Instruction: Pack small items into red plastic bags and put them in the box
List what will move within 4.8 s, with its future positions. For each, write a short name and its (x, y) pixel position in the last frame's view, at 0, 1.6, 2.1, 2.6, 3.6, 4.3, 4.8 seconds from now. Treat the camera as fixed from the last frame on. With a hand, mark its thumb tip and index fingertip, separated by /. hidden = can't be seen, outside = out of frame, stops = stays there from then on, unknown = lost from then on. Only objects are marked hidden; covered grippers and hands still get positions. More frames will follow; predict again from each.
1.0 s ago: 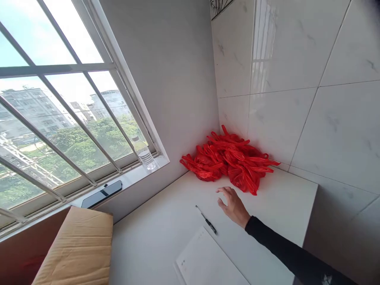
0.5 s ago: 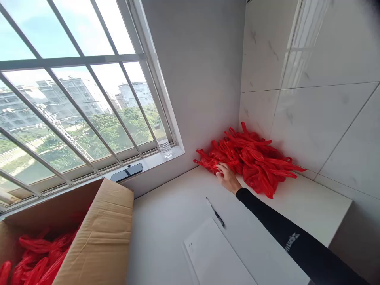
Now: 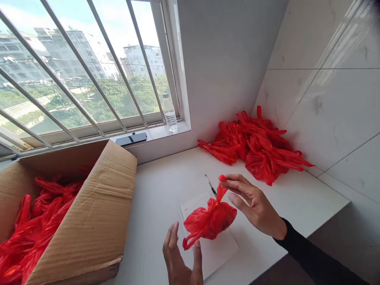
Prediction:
knotted red plastic bag: (211, 220) outside outside (209, 262) (209, 275) (207, 271) (205, 257)
left hand: (196, 241)/(183, 222) outside outside (182, 257)/(191, 241) (202, 247)/(203, 239) (198, 257)/(199, 243) (200, 259)/(192, 236)

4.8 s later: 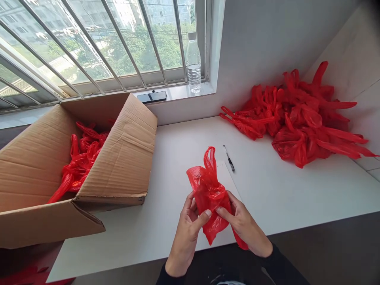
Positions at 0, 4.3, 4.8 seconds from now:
knotted red plastic bag: (213, 207) hidden (46, 189)
right hand: (217, 204)/(214, 192) (231, 180)/(225, 179) (236, 129)/(239, 127)

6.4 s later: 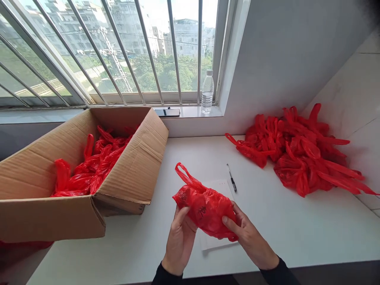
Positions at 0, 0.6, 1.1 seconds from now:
right hand: (224, 214)/(219, 205) (221, 221)/(212, 208) (220, 217)/(214, 211)

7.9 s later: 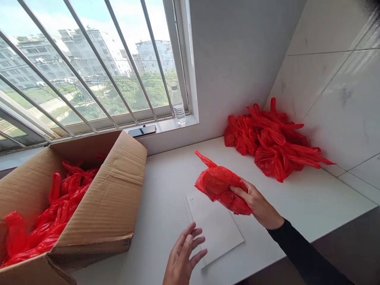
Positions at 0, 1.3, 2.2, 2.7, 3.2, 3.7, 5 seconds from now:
knotted red plastic bag: (221, 188) (199, 224) (131, 238) (9, 222) (107, 251) (195, 248) (200, 237)
left hand: (189, 236)/(194, 227) (186, 223)/(187, 213) (118, 236)/(134, 220) (3, 215)/(19, 199) (58, 259)/(95, 223) (185, 250)/(193, 235) (198, 235)/(202, 227)
right hand: (232, 184)/(225, 181) (212, 237)/(205, 233) unknown

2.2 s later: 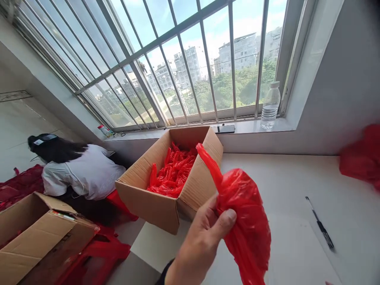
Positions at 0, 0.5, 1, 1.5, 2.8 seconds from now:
knotted red plastic bag: (243, 218) (165, 162) (222, 215) (289, 270) (289, 261)
left hand: (235, 210)/(241, 202) (166, 158)/(168, 151) (199, 200)/(206, 186) (277, 262)/(281, 251) (288, 257)/(290, 250)

